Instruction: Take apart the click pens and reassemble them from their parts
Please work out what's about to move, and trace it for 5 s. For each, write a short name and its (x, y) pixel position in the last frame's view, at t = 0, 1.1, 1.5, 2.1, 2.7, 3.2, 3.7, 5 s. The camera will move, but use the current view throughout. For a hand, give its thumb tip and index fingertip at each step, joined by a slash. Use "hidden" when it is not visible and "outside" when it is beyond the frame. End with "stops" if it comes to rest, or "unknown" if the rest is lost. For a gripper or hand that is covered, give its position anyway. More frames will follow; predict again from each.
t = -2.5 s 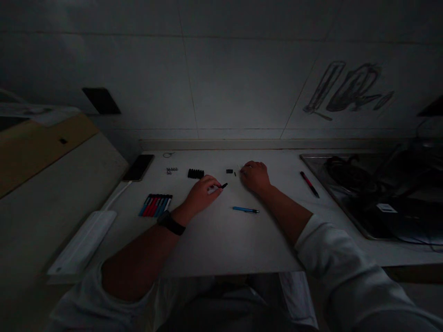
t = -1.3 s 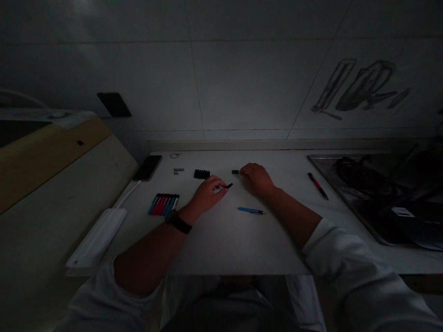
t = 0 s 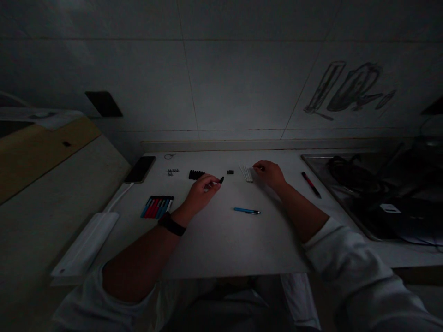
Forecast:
blue click pen barrel: (246, 211) (246, 211) (246, 211) (246, 211) (246, 211) (246, 211) (246, 211) (244, 173)
thin white ink refill: hidden hidden hidden (256, 170) (239, 174) (238, 178) (232, 181) (228, 177)
right hand: (256, 168)/(253, 168) (266, 177)/(262, 173) (271, 183)/(269, 179) (265, 177)/(264, 173) (241, 172)/(243, 173) (236, 179)/(237, 179) (236, 179)/(237, 179) (240, 176)/(240, 175)

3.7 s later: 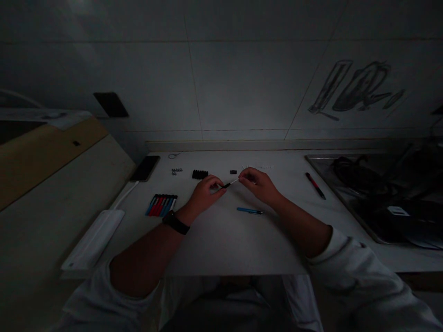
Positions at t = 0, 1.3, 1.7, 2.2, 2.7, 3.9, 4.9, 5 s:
blue click pen barrel: (250, 211) (247, 173) (246, 180) (240, 185) stops
black pen grip section: (226, 186) (221, 179) (221, 181) (224, 184) stops
left hand: (225, 190)/(223, 188) (220, 183)/(218, 180) (220, 184)/(219, 180) (223, 187)/(223, 184) stops
right hand: (239, 179)/(240, 179) (243, 176)/(242, 175) (242, 180)/(240, 179) (236, 186)/(236, 185) stops

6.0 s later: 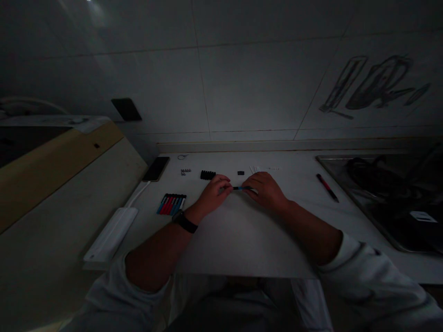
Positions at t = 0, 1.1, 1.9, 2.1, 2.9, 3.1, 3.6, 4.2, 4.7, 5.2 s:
blue click pen barrel: (245, 188) (267, 168) (268, 168) (269, 168) (321, 162) (317, 174) (312, 182) (317, 185) (319, 185) (323, 187)
black pen grip section: (234, 188) (263, 184) (265, 183) (266, 182) (320, 179) (323, 189) (320, 195) (325, 196) (328, 196) (332, 197)
right hand: (244, 190)/(242, 188) (266, 164)/(268, 154) (268, 163)/(271, 154) (269, 161)/(272, 153) (318, 157)/(321, 147) (312, 174)/(312, 165) (309, 176)/(311, 172) (314, 179)/(313, 176) stops

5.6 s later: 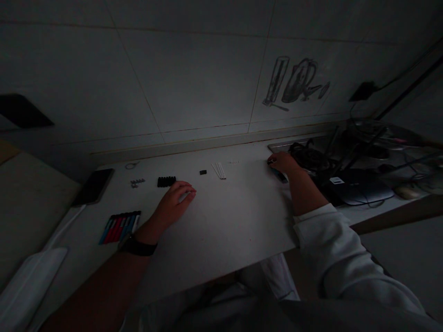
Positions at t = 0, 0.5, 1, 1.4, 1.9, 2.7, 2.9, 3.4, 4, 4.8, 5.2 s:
white click pen barrel: (136, 222) (136, 222) (136, 222) (136, 222) (136, 222) (157, 217) (181, 202) (197, 184) (190, 186) (191, 191) (192, 193)
left hand: (193, 193)/(195, 193) (194, 193)/(196, 193) (194, 194)/(196, 191) (189, 191)/(192, 188) (127, 204)/(129, 198) (155, 223)/(151, 224) (175, 207)/(173, 205) (197, 186)/(195, 181) (185, 181)/(185, 183) (190, 185)/(187, 185) (192, 189)/(189, 191)
right hand: (272, 165)/(269, 162) (271, 158)/(270, 153) (211, 178)/(203, 173) (204, 199)/(200, 199) (205, 201)/(200, 201) (205, 200)/(200, 199) (203, 200)/(196, 190) (202, 191)/(202, 190) (200, 194)/(199, 195) (208, 190)/(200, 189) (211, 184)/(206, 184)

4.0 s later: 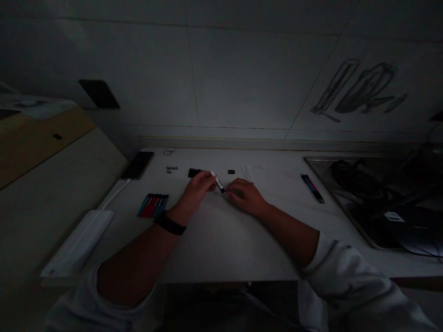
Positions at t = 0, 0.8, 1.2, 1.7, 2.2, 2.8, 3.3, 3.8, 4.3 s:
white click pen barrel: (219, 184) (219, 188) (218, 190) (220, 190) (221, 189) (220, 188) (224, 190) (224, 191) (240, 189)
left hand: (217, 178)/(215, 179) (220, 183)/(216, 182) (220, 186)/(217, 187) (222, 187)/(218, 186) (222, 185)/(217, 184) (221, 186)/(220, 183) (225, 191)/(226, 188) (228, 193)/(228, 189) (219, 182)/(220, 177)
right hand: (227, 193)/(226, 194) (234, 191)/(228, 188) (239, 185)/(233, 185) (246, 178)/(241, 175) (274, 169)/(272, 167) (261, 166)/(260, 166) (233, 186)/(233, 187) (230, 191)/(229, 187) (240, 180)/(240, 178)

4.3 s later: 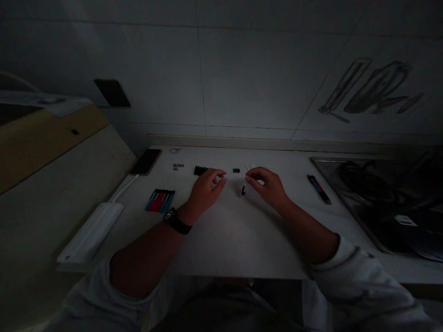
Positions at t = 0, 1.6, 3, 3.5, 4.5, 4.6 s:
white click pen barrel: (245, 186) (244, 207) stops
black pen grip section: hidden (249, 188) (221, 172) (241, 178) (235, 182) (235, 183)
left hand: (225, 180)/(226, 175) (181, 172)/(181, 172) (200, 173)/(201, 172) (223, 181)/(223, 179) (225, 184)/(224, 182) (226, 184)/(224, 183)
right hand: (246, 178)/(246, 176) (243, 187)/(239, 188) (221, 173)/(218, 172) (238, 180)/(233, 176) (238, 185)/(235, 183) (238, 185)/(234, 183)

